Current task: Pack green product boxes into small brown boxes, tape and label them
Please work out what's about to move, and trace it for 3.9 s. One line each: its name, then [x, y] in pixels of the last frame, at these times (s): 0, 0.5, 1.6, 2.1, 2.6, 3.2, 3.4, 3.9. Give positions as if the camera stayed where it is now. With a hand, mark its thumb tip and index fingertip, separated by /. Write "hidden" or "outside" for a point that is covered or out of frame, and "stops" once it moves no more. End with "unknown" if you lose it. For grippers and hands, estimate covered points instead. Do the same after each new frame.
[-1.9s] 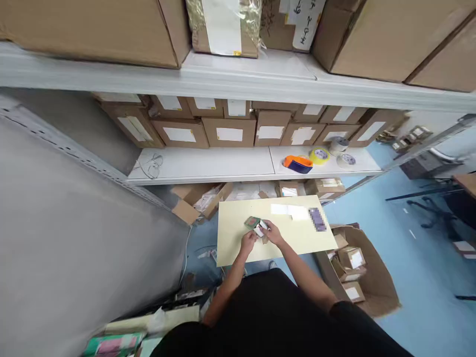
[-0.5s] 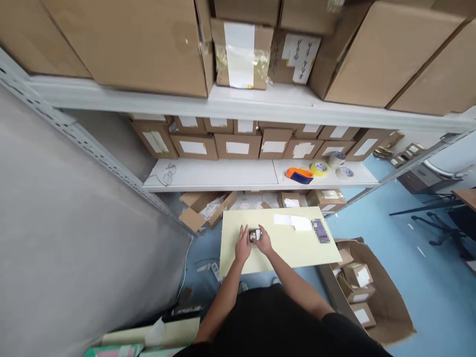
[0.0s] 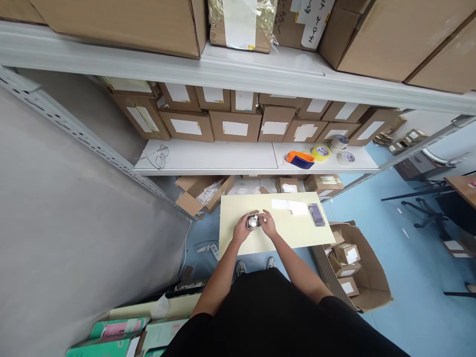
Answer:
white tumbler cup: hidden hidden [269, 212] [284, 217] [291, 223] [284, 215] [276, 217] [270, 219]
left hand: [253, 229]/[250, 213] [250, 228]/[250, 213] [273, 212]/[265, 192] [293, 212]/[268, 187] [300, 216]/[273, 193] [292, 211]/[264, 187] [283, 210]/[254, 190] [277, 213]/[264, 193]
right hand: [259, 221]/[257, 215] [251, 227]/[253, 219] [271, 210]/[273, 198] [284, 234]/[290, 200] [296, 243]/[294, 206] [286, 235]/[289, 199] [280, 235]/[279, 201] [271, 233]/[272, 201]

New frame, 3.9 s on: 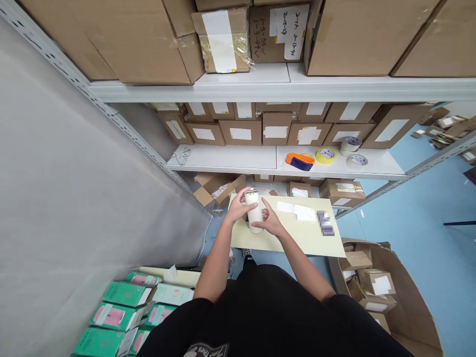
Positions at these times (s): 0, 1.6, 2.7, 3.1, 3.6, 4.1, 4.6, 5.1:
green product box: hidden [251, 220] [252, 219] [253, 220] [245, 211] [239, 201] [239, 194] [234, 197]
orange and blue tape dispenser: [300, 161] [300, 161] [300, 161] [300, 161] [300, 161] [300, 161] [300, 161] [289, 162]
left hand: [257, 205]/[251, 187] [250, 214]/[248, 212] [250, 221]/[249, 216] [250, 219]/[250, 217] [242, 206]/[241, 203] [233, 194]/[231, 191] [240, 184]/[242, 181] [233, 190]/[235, 186]
right hand: [253, 224]/[263, 198] [253, 220]/[255, 217] [256, 223]/[256, 218] [256, 222]/[257, 218] [247, 211]/[246, 206] [238, 196]/[240, 194] [294, 169]/[296, 160] [289, 170]/[290, 165]

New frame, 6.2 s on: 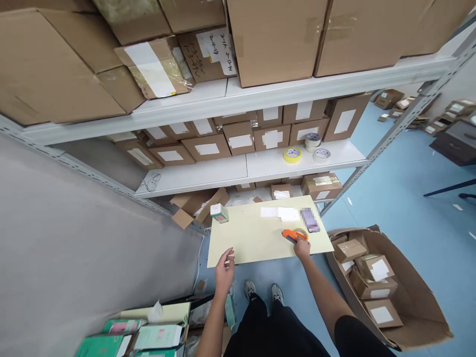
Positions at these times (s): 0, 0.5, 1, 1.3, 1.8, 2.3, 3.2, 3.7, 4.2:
left hand: [233, 256]/[233, 248] [215, 290]/[216, 275] outside outside outside unknown
right hand: [294, 241]/[294, 236] [256, 265]/[258, 251] [176, 353]/[179, 323] outside outside outside unknown

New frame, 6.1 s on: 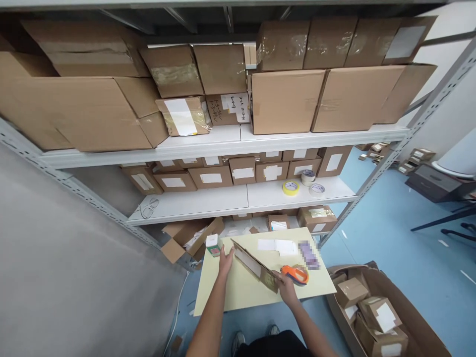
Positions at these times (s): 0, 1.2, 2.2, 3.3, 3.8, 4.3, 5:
orange and blue tape dispenser: [295, 275] [295, 275] [295, 275] [295, 271] [294, 273] [289, 267] [265, 270]
small brown cardboard box with white labels: [255, 266] [246, 266] [248, 272] [249, 277] [250, 278] [251, 279] [256, 280]
left hand: [233, 243]/[227, 242] [226, 279]/[224, 281] [228, 272]/[231, 261] [234, 267]/[232, 265] unknown
right hand: [273, 280]/[269, 275] [257, 268]/[262, 256] [254, 280]/[266, 264] [287, 270]/[289, 260] [296, 282]/[295, 275] [289, 271]/[290, 268] [262, 277]/[263, 271]

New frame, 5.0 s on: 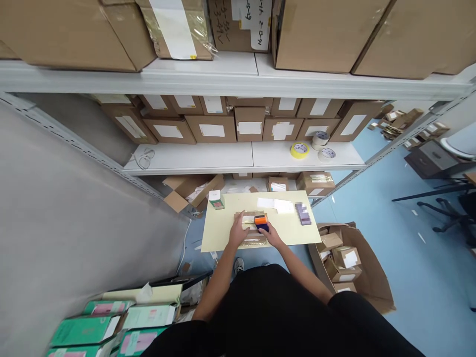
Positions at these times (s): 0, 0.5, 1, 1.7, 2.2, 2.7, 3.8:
orange and blue tape dispenser: [261, 223] [260, 223] [257, 224] [259, 224] [258, 224] [257, 223] [290, 222]
left hand: [248, 228]/[244, 211] [246, 216]/[248, 213] [234, 216]/[236, 219] [221, 225]/[224, 225] [232, 224]/[232, 225] [233, 231]/[229, 218] [238, 237]/[243, 215]
right hand: [260, 229]/[261, 224] [258, 229]/[259, 223] [256, 226]/[261, 223] [257, 226]/[266, 225] [256, 225]/[264, 225] [256, 225]/[262, 223] [287, 224]/[294, 219]

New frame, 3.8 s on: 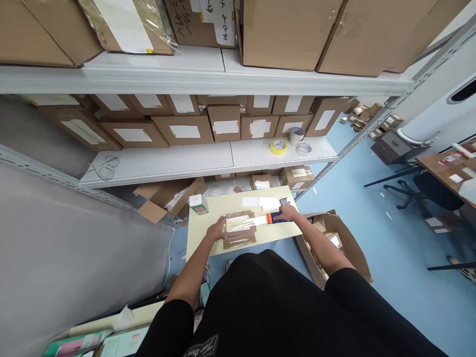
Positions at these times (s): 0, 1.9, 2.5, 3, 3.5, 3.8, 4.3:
small brown cardboard box with white labels: [239, 229] [243, 230] [240, 230] [230, 221] [228, 225] [234, 221] [230, 219]
left hand: [226, 240]/[229, 217] [237, 241]/[235, 218] [234, 225]/[221, 219] [212, 224]/[209, 218] [219, 233]/[215, 220] [224, 241]/[217, 224] [232, 229]/[238, 226]
right hand: [273, 220]/[280, 214] [256, 224]/[257, 223] unknown

